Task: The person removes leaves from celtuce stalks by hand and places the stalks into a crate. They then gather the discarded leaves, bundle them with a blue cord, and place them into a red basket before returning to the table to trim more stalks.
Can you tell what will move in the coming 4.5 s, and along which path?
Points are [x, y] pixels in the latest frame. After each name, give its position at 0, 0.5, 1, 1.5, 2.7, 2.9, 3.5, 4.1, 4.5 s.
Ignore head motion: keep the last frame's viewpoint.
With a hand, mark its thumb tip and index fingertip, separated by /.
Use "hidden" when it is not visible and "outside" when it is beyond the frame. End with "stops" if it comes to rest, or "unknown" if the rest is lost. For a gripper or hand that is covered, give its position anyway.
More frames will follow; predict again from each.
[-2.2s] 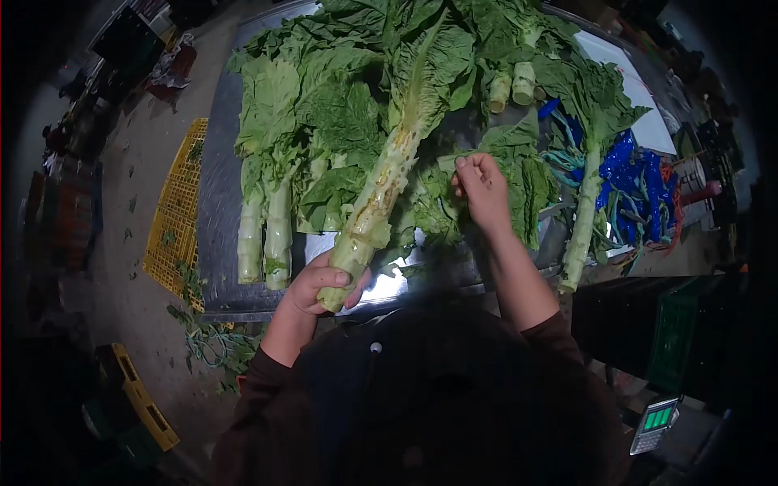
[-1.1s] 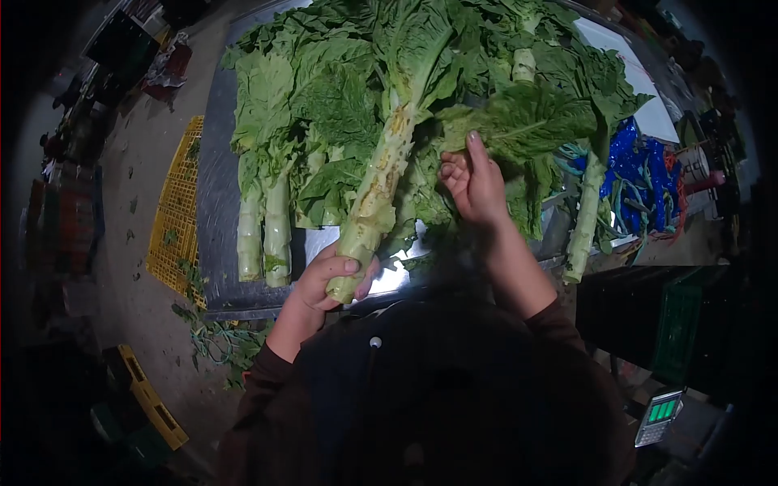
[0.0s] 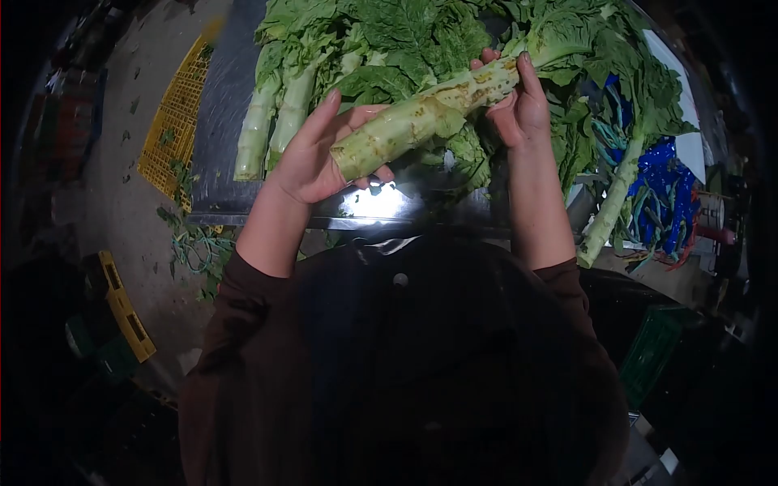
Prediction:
celtuce stalk with brown scars: [450, 103] [466, 65] [386, 83] [336, 86] [343, 98] [335, 96] [376, 93] [598, 31] [624, 9]
left hand: [331, 93]/[397, 110] [423, 160]/[438, 126] [322, 38]/[373, 38] [242, 58]/[292, 39] [231, 60]/[289, 31] [211, 69]/[263, 40] [314, 43]/[360, 43] [393, 134]/[376, 84] [391, 132]/[376, 84]
right hand: [524, 57]/[495, 53] [449, 84]/[435, 72] [424, 151]/[405, 113] [407, 118]/[381, 95] [417, 138]/[406, 113] [441, 143]/[440, 89] [453, 210]/[442, 175] [594, 100]/[580, 99] [614, 21]/[604, 22]

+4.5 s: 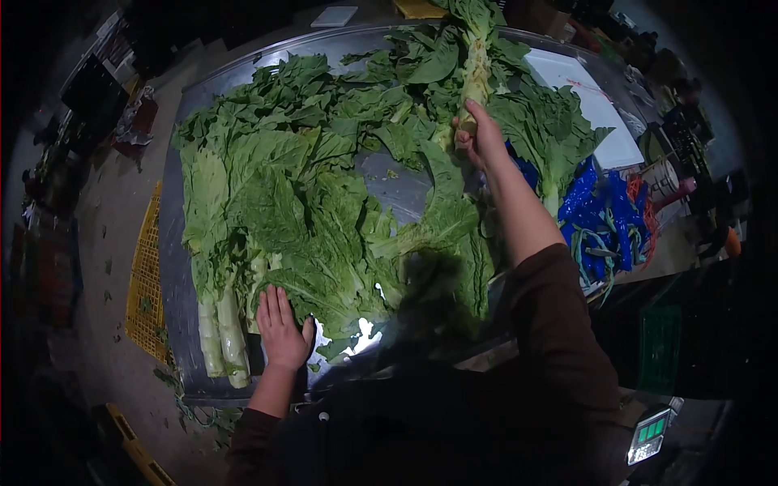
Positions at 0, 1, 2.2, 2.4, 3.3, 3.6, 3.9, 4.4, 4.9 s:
celtuce stalk with brown scars: [475, 79] [463, 69] [472, 69] stops
right hand: [470, 101]/[462, 108] [450, 82]/[477, 75] [435, 93]/[450, 73] [424, 104]/[433, 101] [363, 137]/[371, 121] [426, 102]/[442, 78] [427, 104]/[429, 100] [426, 113]/[426, 97] [426, 90]/[437, 83]

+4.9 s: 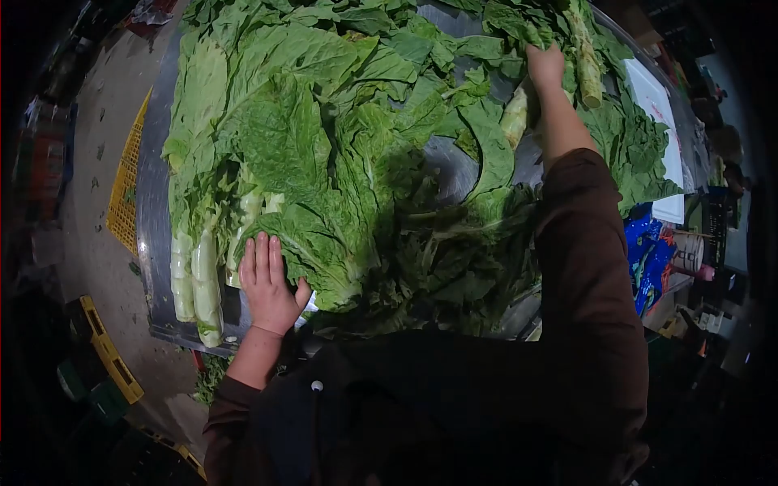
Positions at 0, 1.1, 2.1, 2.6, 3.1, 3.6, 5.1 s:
bunch of loose celtuce leaves: [365, 200] [356, 241] [376, 224] [376, 237] [378, 230] [343, 222] [147, 317]
left hand: [297, 278]/[274, 236] [291, 286]/[275, 246] [368, 359]/[370, 314] [346, 264]/[297, 209] [386, 329]/[342, 246] [352, 279]/[326, 231] [101, 360]/[110, 346]
right hand: [523, 44]/[537, 43] [322, 277]/[362, 204] [414, 181]/[445, 142] [428, 189]/[457, 157] [412, 260]/[430, 231] [361, 260]/[360, 224] [365, 254]/[381, 213]

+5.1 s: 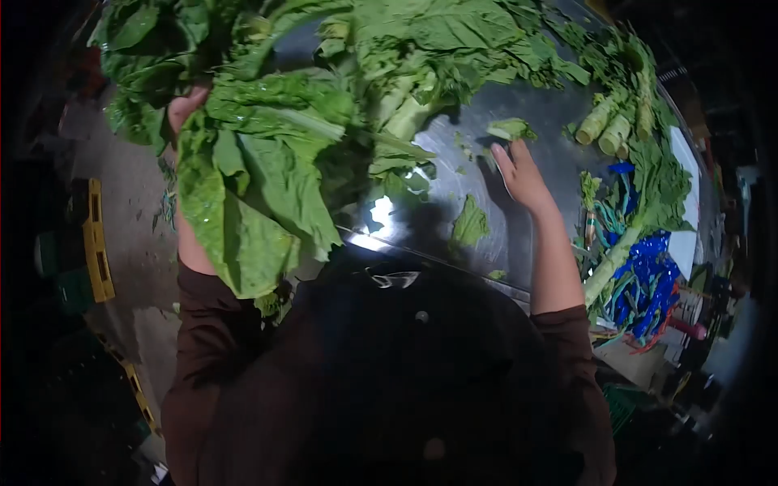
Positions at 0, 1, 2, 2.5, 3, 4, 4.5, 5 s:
thick pale green celtuce stalk: [326, 106] [326, 106] [326, 106] [340, 97] [361, 79] [464, 140] [458, 158] [457, 157]
bunch of loose celtuce leaves: [231, 134] [157, 348] hidden hidden hidden hidden hidden hidden
handful of yellowish green leaves: hidden hidden hidden hidden outside [442, 73] [433, 78] [444, 77]
left hand: [186, 101]/[222, 87] [150, 342]/[149, 348] [178, 145]/[171, 129] [333, 148]/[322, 96] [338, 149]/[359, 117] [438, 217]/[449, 186] [424, 216]/[429, 181] [403, 205]/[408, 168]

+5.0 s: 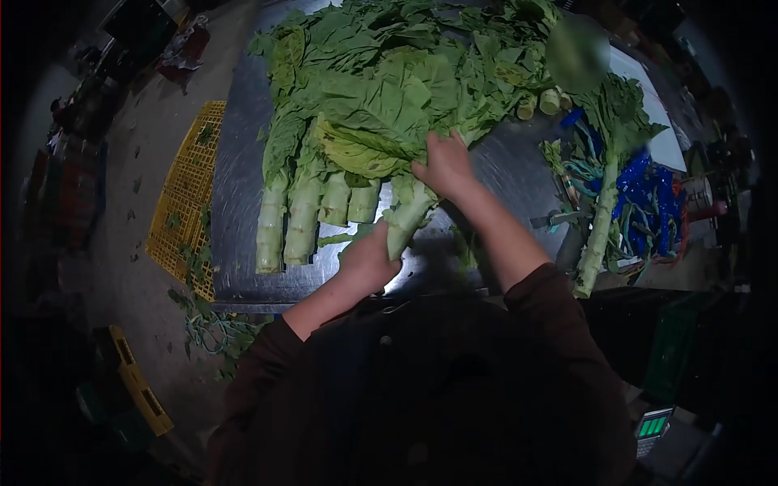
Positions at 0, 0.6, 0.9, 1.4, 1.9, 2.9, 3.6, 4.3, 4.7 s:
thick pale green celtuce stalk: [423, 194] [397, 173] [390, 135] [403, 142] [396, 131] [388, 128] [384, 165] [397, 188] [400, 193]
handful of yellowish green leaves: [377, 134] [525, 71] [479, 115] [488, 158] stops
yellow-tipped celtuce leaf: hidden hidden hidden hidden hidden [511, 55] [543, 54] [592, 133] [479, 131]
left hand: [394, 262]/[384, 229] [388, 251]/[390, 248] [391, 244]/[386, 211] [387, 253]/[398, 237] [347, 262]/[397, 230] [357, 283]/[360, 262] [320, 271]/[314, 219] [336, 279]/[337, 231] [319, 263]/[331, 229]
right hand: [413, 166]/[432, 140] [518, 113]/[514, 110] [477, 141]/[499, 132] [396, 234]/[401, 226] [380, 197]/[379, 192] [416, 244]/[417, 221] [463, 210]/[465, 191] [575, 142]/[554, 131] [478, 147]/[495, 135]

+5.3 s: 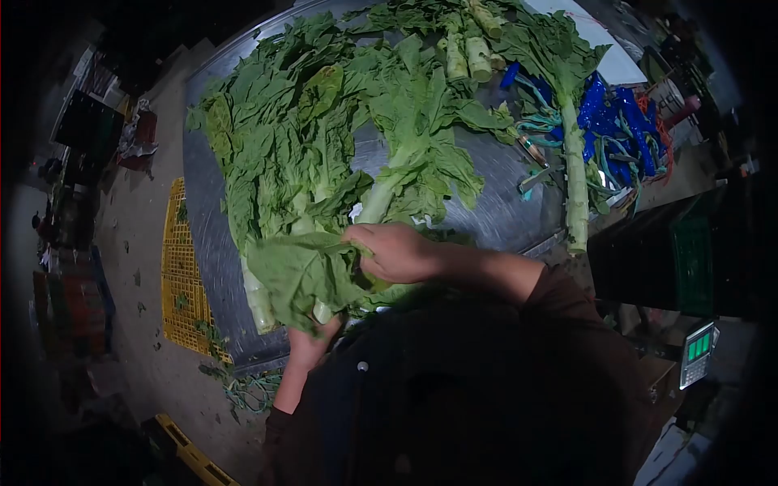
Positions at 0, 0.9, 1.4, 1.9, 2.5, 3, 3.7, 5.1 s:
thick pale green celtuce stalk: [378, 203] [379, 207] [325, 179] [327, 176] [323, 191] [287, 202] [276, 225] [266, 188]
yellow-tipped celtuce leaf: [304, 273] [392, 270] stops
left hand: [339, 320]/[320, 292] [319, 325]/[300, 298] [316, 311]/[323, 293] [343, 333]/[328, 290] [333, 343]/[316, 309] [309, 368]/[293, 331] [333, 401]/[309, 370] [270, 359]/[269, 325]
right hand: [362, 254]/[353, 231] [462, 116]/[457, 114] [430, 181]/[456, 146] [325, 179]/[332, 165] [353, 115]/[354, 121] [394, 77]/[410, 19] [392, 143]/[364, 113] [466, 270]/[458, 256]

